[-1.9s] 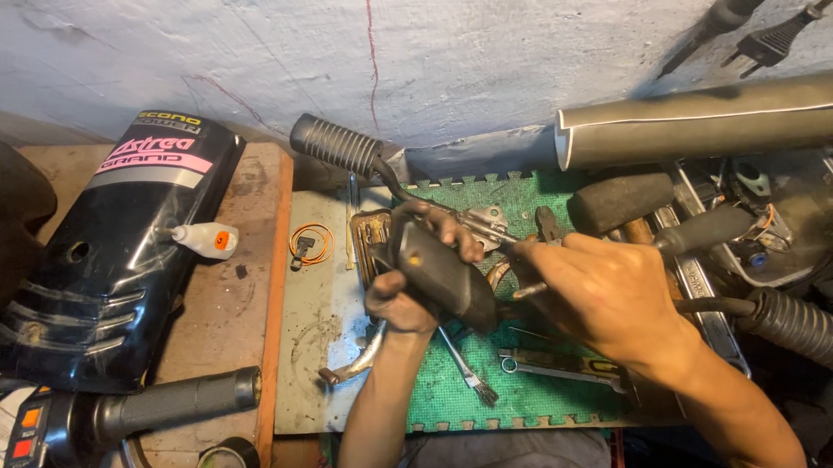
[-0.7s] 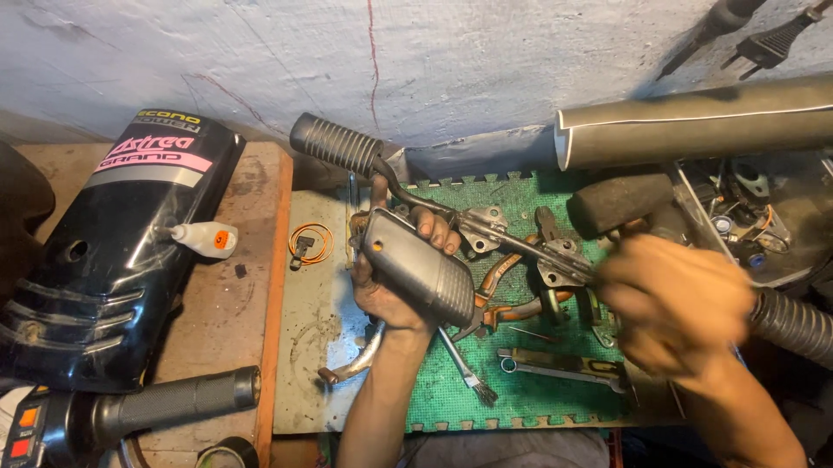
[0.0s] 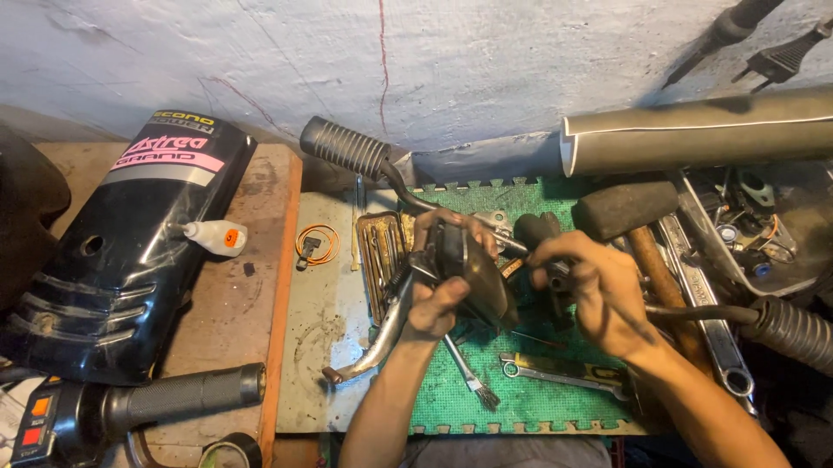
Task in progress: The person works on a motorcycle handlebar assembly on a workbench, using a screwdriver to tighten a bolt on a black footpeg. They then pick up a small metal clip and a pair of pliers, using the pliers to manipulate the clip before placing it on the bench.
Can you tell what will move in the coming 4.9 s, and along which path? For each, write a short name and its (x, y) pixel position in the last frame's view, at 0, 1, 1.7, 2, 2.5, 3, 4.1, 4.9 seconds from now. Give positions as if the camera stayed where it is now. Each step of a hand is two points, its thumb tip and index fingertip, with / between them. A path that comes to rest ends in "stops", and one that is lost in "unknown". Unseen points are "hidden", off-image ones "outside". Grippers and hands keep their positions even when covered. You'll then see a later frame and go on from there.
black-handled screwdriver: (588, 286) (546, 287) (541, 281) (576, 274) (643, 260) (665, 268) hidden hidden
smoked plastic lamp lens cover: (479, 276) (491, 252) (489, 245) (522, 218) (577, 225) (631, 225) (545, 185) (488, 162)
black plastic lamp housing: (449, 279) (452, 264) (446, 257) (445, 262) (465, 268) (487, 291) (521, 294) (518, 311)
left hand: (469, 287)/(457, 221) (485, 283)/(437, 190) (460, 256)/(415, 189) (428, 253)/(447, 222) (442, 252)/(486, 227) (511, 288)/(515, 268) (538, 324)/(537, 267) (462, 250)/(451, 231)
right hand: (570, 264)/(542, 255) (490, 299)/(496, 223) (481, 285)/(488, 215) (512, 253)/(517, 196) (620, 228)/(564, 195) (669, 232)/(619, 193) (555, 202)/(566, 132) (505, 188)/(506, 138)

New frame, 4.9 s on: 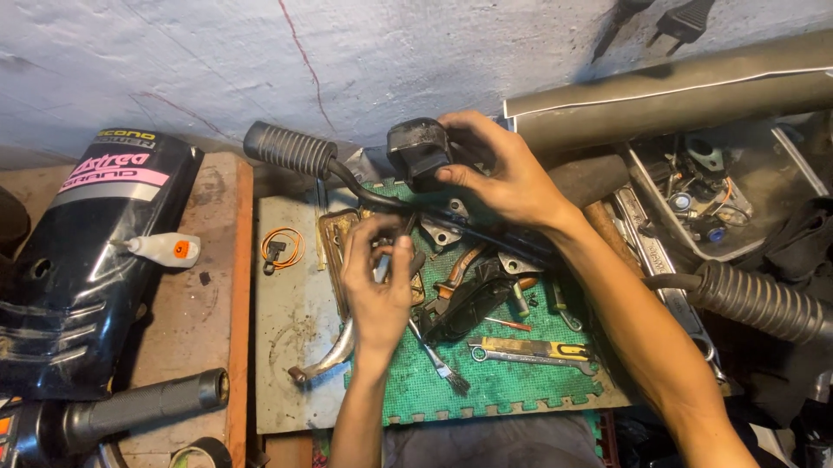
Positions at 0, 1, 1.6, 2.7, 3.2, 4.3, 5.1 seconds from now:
smoked plastic lamp lens cover: (422, 153) (463, 301) (477, 354) (395, 327) (494, 268) (479, 325) (458, 309)
left hand: (406, 239)/(397, 222) (453, 313)/(452, 257) (494, 382)/(452, 302) (358, 350)/(379, 280) (436, 302)/(421, 238) (444, 288)/(506, 269) (424, 262)/(473, 250)
right hand: (441, 177)/(436, 129) (469, 291)/(461, 278) (471, 333)/(471, 316) (490, 372)/(497, 365) (517, 308)/(521, 258) (506, 234)/(520, 193) (472, 313)/(481, 222)

